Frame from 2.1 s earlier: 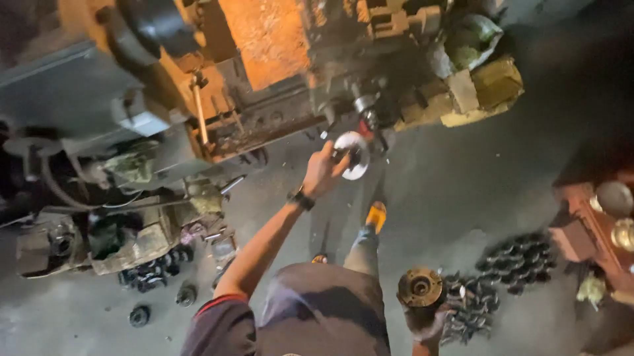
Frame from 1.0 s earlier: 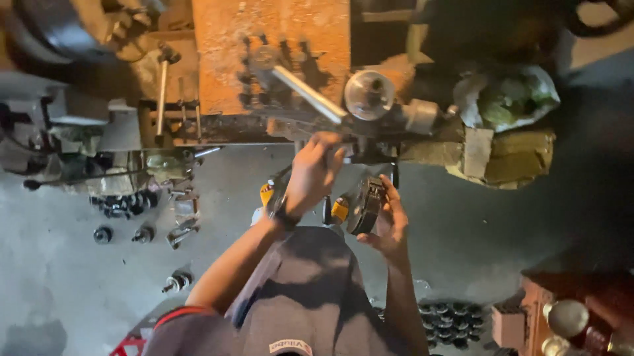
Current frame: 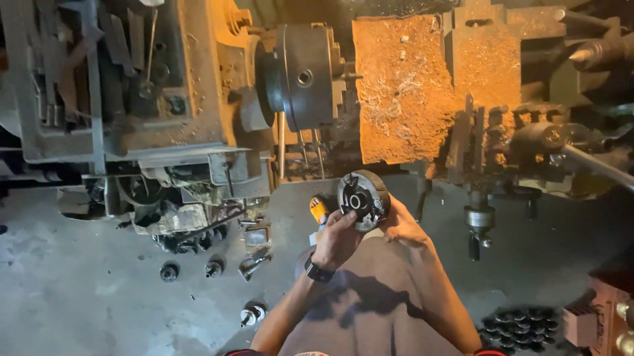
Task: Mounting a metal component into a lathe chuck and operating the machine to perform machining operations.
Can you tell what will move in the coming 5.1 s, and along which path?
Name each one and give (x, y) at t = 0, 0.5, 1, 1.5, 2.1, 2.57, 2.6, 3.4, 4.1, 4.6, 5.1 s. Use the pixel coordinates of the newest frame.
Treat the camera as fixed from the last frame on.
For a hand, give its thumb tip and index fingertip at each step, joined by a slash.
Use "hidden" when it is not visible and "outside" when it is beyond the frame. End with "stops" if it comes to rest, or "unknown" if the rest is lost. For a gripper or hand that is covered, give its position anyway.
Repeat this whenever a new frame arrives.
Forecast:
round dark clutch assembly: (362, 201) (387, 103) (359, 68) (356, 68) (361, 74) (355, 72) stops
lathe chuck: (307, 76) (307, 76) (312, 72) (311, 73) (314, 71) (312, 63) (312, 67) (312, 67) (319, 62) stops
small steel nut: hidden (160, 46) (160, 46) (160, 46) (160, 46) (162, 56) (163, 57) (166, 73) (362, 78) (363, 75) (361, 72)
left hand: (359, 211)/(361, 205) (354, 142)/(355, 130) (313, 60)/(282, 29) (311, 61)/(290, 36) (314, 64)/(292, 41) (308, 62)/(287, 42) (307, 63)/(287, 43) (316, 70)/(296, 48) (320, 68)/(299, 42) (319, 62)/(299, 38) (316, 62)/(297, 43)
right hand: (378, 244)/(366, 193) (383, 129)/(392, 80) (357, 104)/(361, 47) (356, 101)/(358, 45) (362, 101)/(362, 56) (333, 43)/outside (319, 22)/outside (176, 78)/(170, 65) (366, 79)/(366, 76) (364, 83)/(365, 69) (362, 80)/(360, 69)

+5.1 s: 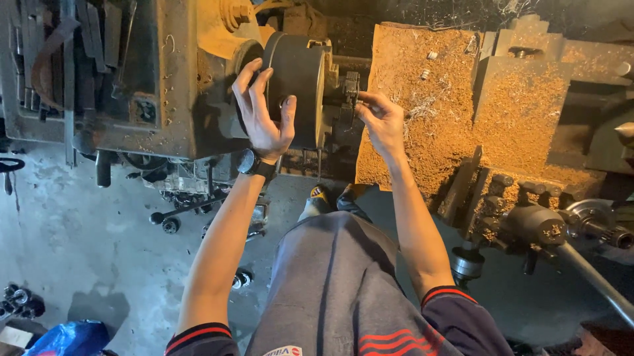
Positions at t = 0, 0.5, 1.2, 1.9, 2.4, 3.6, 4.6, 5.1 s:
lathe chuck: (295, 91) (296, 94) (295, 92) (293, 92) (296, 93) (291, 116) (298, 90) (296, 92)
small steel wrench: hidden hidden hidden hidden hidden hidden (362, 106) (354, 122)
left hand: (289, 96)/(271, 71) (288, 97)/(270, 72) (284, 96)/(267, 72) (281, 96)/(266, 70) (283, 97)/(269, 74) (281, 103)/(253, 81) (285, 97)/(264, 67) (287, 99)/(264, 68)
right hand: (356, 108)/(357, 95) (357, 108)/(357, 101) (359, 100)/(367, 116) (365, 99)/(361, 110) (357, 107)/(358, 107) (326, 162)/(329, 156) (370, 101)/(366, 103) (359, 141)/(353, 135)

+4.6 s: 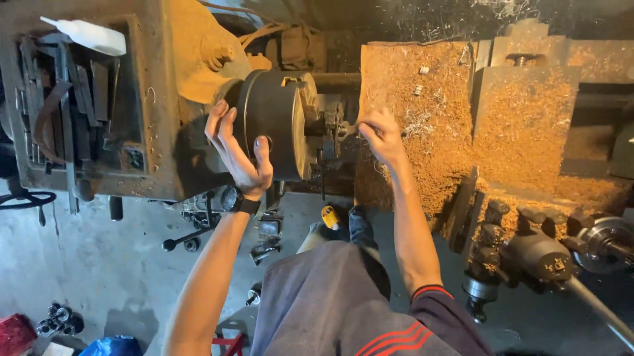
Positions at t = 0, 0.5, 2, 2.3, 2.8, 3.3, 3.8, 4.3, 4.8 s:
small steel wrench: (353, 129) (346, 145) hidden (287, 181) stops
thin dark-handled screwdriver: (113, 101) (113, 101) (113, 101) (113, 101) (54, 198) (161, 228) (344, 231) (340, 236) (316, 241)
tiny metal clip: hidden hidden hidden hidden hidden hidden hidden (120, 169) (291, 240)
left hand: (258, 138)/(235, 110) (259, 141)/(233, 112) (273, 148)/(246, 120) (143, 161)/(121, 150) (43, 201)/(25, 202) (156, 225)/(151, 220) (124, 171)/(128, 165) (127, 173)/(122, 172) (288, 241)/(291, 229)
right hand: (359, 124)/(355, 125) (350, 165)/(344, 159) (330, 249)/(327, 242) (349, 254)/(350, 252) (322, 236)/(322, 227) (311, 237)/(300, 233) (338, 235)/(332, 227) (335, 240)/(331, 232) (299, 247)/(298, 246)

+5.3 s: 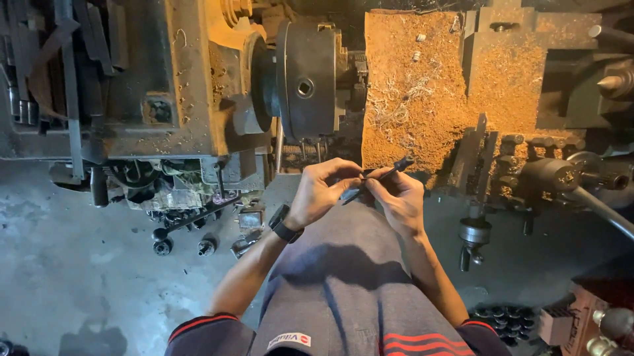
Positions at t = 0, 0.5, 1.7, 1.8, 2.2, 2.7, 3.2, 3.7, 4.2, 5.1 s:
thin dark-handled screwdriver: (381, 176) (387, 163) (387, 59) (387, 43) (388, 36) (387, 33) (386, 27) (396, 44) (405, 161) (397, 187)
tiny metal clip: (363, 177) (369, 165) (364, 71) hidden hidden hidden hidden hidden hidden hidden
left hand: (359, 178)/(362, 171) (363, 166)/(371, 160) (341, 71)/(344, 85) (345, 76)/(346, 83) (346, 70)/(347, 84) (345, 69)/(348, 81) (345, 64)/(356, 60) (344, 51)/(356, 67) (285, 22)/(285, 53) (294, 145)/(283, 129)
right hand: (363, 182)/(365, 177) (369, 169)/(370, 166) (377, 61)/(381, 75) (383, 48)/(378, 67) (384, 44)/(378, 61) (381, 43)/(376, 59) (381, 37)/(380, 60) (391, 35)/(383, 50) (395, 162)/(384, 164) (390, 192)/(386, 199)

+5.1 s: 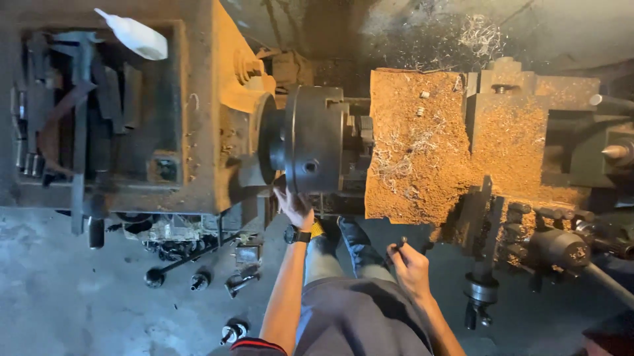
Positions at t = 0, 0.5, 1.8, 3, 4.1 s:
thin dark-handled screwdriver: (400, 245) (383, 234) (374, 227) (346, 255) (363, 253)
tiny metal clip: hidden hidden (149, 184) (152, 188) (131, 160)
left hand: (296, 194)/(286, 179) (152, 211)/(143, 223) (146, 192)/(145, 187) (148, 189)/(154, 190) (132, 163)/(124, 160)
right hand: (393, 249)/(389, 255) (379, 237)/(375, 240) (371, 225)/(367, 226) (336, 258)/(334, 258) (356, 254)/(352, 254)

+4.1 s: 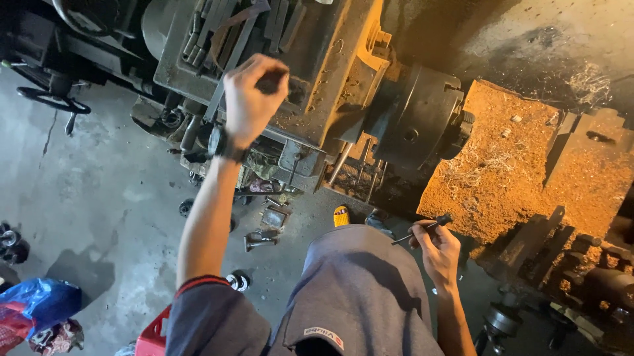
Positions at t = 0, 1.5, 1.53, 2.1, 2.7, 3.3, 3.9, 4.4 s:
thin dark-handled screwdriver: (424, 228) (438, 216) (438, 216) (521, 182) (492, 147) (492, 125) (493, 125) (498, 130)
tiny metal clip: (286, 71) (425, 207) (426, 206) hidden hidden hidden hidden hidden
left hand: (284, 75)/(283, 69) (427, 208)/(428, 208) (427, 208)/(428, 207) (451, 148)/(446, 152) (452, 125)/(444, 138) (448, 132)/(447, 138) (447, 123)/(448, 137) (460, 124)/(462, 131)
right hand: (417, 227)/(413, 226) (425, 210)/(427, 207) (427, 210)/(428, 207) (514, 174)/(496, 164) (483, 143)/(483, 141) (489, 123)/(483, 134) (493, 125)/(486, 138) (489, 121)/(485, 141)

